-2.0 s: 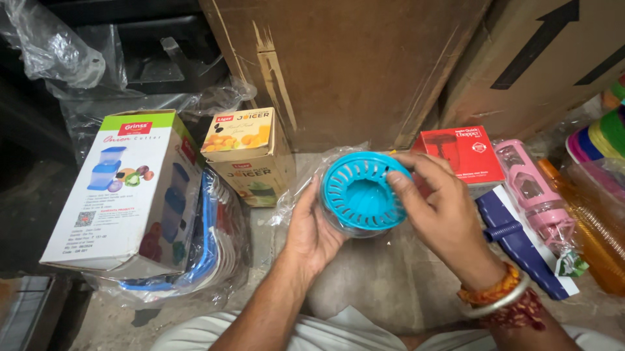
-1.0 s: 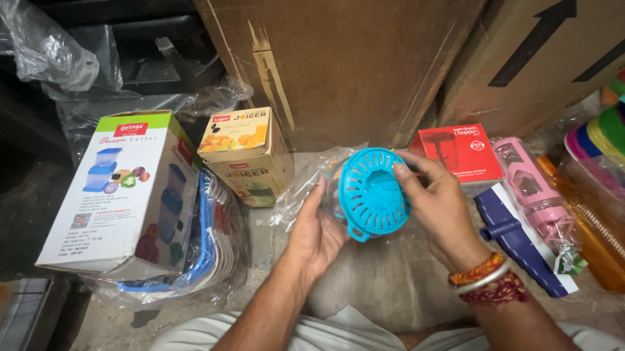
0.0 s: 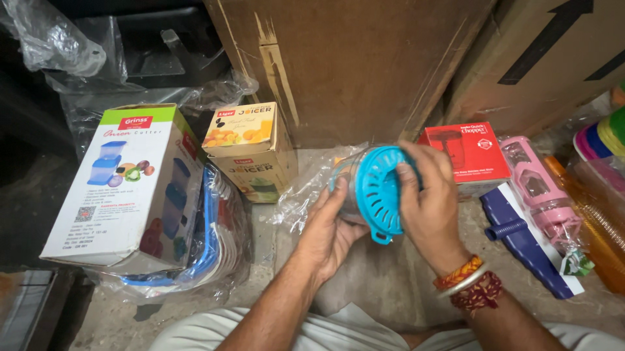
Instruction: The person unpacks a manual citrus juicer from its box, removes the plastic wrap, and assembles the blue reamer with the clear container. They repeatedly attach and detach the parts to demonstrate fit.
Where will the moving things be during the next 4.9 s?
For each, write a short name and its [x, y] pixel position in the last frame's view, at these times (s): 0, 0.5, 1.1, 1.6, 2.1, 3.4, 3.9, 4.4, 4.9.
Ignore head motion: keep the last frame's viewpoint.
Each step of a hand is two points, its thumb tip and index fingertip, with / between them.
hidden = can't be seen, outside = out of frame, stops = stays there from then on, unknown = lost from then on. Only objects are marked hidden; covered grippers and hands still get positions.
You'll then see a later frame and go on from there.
blue citrus reamer: [385, 191] [391, 189] [386, 188] [398, 186] [358, 177] [361, 169] [378, 170] [381, 167] [396, 180]
clear juicer container: [348, 187] [352, 189] [349, 190] [348, 181] [353, 183] [350, 196] [364, 200] [367, 201] [360, 192]
clear plastic bag: [305, 195] [308, 193] [306, 195] [299, 195] [293, 200] [287, 202] [295, 194] [293, 197] [301, 191]
left hand: [340, 179]/[357, 170] [348, 185]/[362, 172] [341, 178]/[359, 173] [328, 175]/[350, 172] [317, 172]/[350, 169] [316, 173]/[344, 168] [325, 171]/[350, 172] [336, 174]/[355, 175] [354, 189]/[353, 174]
right hand: [402, 164]/[404, 144] [406, 161]/[411, 141] [396, 165]/[407, 144] [406, 171]/[422, 149] [371, 213]/[384, 197] [388, 191]/[383, 172] [409, 164]/[381, 158] [409, 167]/[387, 157] [439, 148]/[401, 148]

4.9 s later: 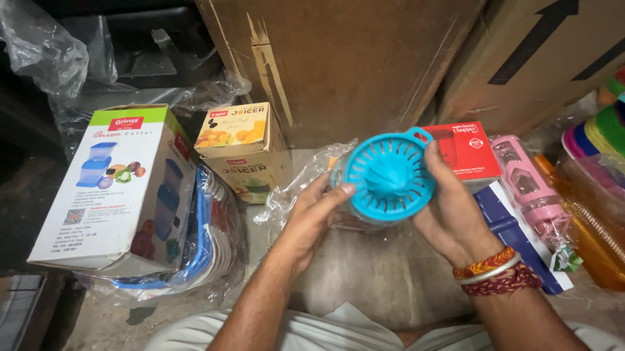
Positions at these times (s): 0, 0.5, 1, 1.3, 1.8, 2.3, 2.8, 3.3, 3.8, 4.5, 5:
blue citrus reamer: [390, 177] [391, 191] [370, 191] [354, 192] [361, 188] [364, 186] [374, 182] [360, 181] [394, 166] [435, 134] [422, 138]
clear juicer container: [353, 190] [350, 185] [345, 198] [323, 193] [327, 188] [328, 187] [336, 182] [322, 182] [350, 175] [398, 154] [391, 162]
clear plastic bag: [295, 189] [303, 186] [292, 196] [274, 200] [262, 194] [258, 196] [265, 189] [276, 192] [276, 185] [257, 181] [251, 196]
left hand: [347, 187]/[347, 172] [355, 196]/[355, 170] [316, 171]/[350, 168] [303, 167]/[328, 165] [310, 169]/[322, 162] [311, 169]/[321, 162] [322, 176]/[318, 161] [294, 170]/[320, 160] [318, 158]/[337, 159] [321, 166]/[317, 157] [325, 177]/[313, 183]
right hand: [432, 145]/[394, 146] [420, 153]/[396, 151] [403, 171]/[397, 152] [364, 206]/[365, 161] [361, 212]/[366, 164] [360, 205]/[369, 160] [373, 192]/[383, 164] [397, 163]/[415, 134] [424, 160]/[388, 154] [469, 136]/[436, 130] [459, 136]/[432, 131]

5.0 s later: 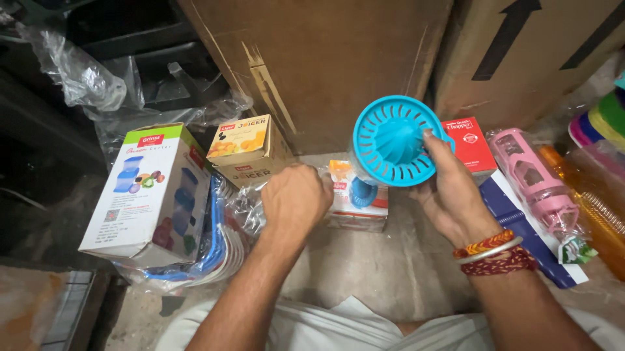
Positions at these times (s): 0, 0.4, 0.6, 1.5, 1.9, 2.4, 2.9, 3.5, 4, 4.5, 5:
blue citrus reamer: [398, 140] [403, 128] [382, 149] [364, 178] [367, 171] [365, 173] [370, 167] [357, 175] [361, 172] [367, 162] [357, 122]
clear juicer container: [373, 164] [389, 155] [375, 177] [361, 199] [362, 193] [361, 194] [364, 192] [357, 204] [355, 203] [352, 193] [352, 158]
clear plastic bag: [254, 200] [305, 162] [298, 158] [325, 117] [338, 101] [352, 96] [333, 102] [334, 104] [328, 113] [339, 113] [328, 118]
left hand: [318, 181]/[309, 187] [316, 181]/[326, 159] [334, 189]/[331, 137] [330, 181]/[335, 151] [330, 189]/[331, 173] [329, 161]/[323, 152] [333, 189]/[331, 181] [322, 206]/[333, 183] [328, 199]/[334, 173] [331, 199]/[330, 183] [327, 156]/[329, 144]
right hand: [429, 136]/[408, 133] [439, 126]/[413, 121] [414, 136]/[395, 127] [384, 157]/[378, 148] [392, 157]/[401, 149] [390, 159]/[404, 149] [393, 151]/[412, 141] [384, 162]/[379, 162] [389, 165]/[376, 164] [393, 171]/[372, 174] [387, 162]/[380, 168]

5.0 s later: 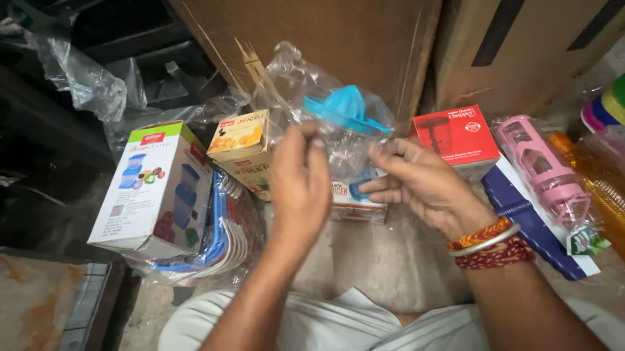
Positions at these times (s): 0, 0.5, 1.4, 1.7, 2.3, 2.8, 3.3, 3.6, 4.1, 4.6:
blue citrus reamer: [346, 110] [335, 136] [349, 175] [347, 186] [344, 184] [363, 194] [346, 169] [353, 148] [358, 163] [395, 138]
clear juicer container: [342, 146] [330, 167] [349, 194] [342, 205] [330, 209] [341, 216] [341, 204] [342, 186] [354, 192] [377, 175]
clear plastic bag: [317, 107] [335, 155] [348, 160] [343, 179] [335, 194] [342, 198] [336, 177] [346, 161] [356, 165] [386, 148]
left hand: [315, 144]/[317, 133] [296, 134]/[306, 134] [342, 180]/[338, 149] [341, 160]/[345, 163] [313, 150]/[307, 156] [301, 141]/[305, 149] [271, 132]/[281, 128] [296, 137]/[304, 132] [329, 133]/[341, 138] [319, 160]/[317, 168]
right hand: [378, 149]/[373, 156] [367, 153]/[388, 141] [358, 163]/[351, 149] [350, 171]/[355, 149] [356, 169]/[367, 158] [345, 176]/[355, 154] [372, 156]/[351, 153] [384, 134]/[377, 136] [402, 131]/[366, 125] [423, 137]/[400, 123]

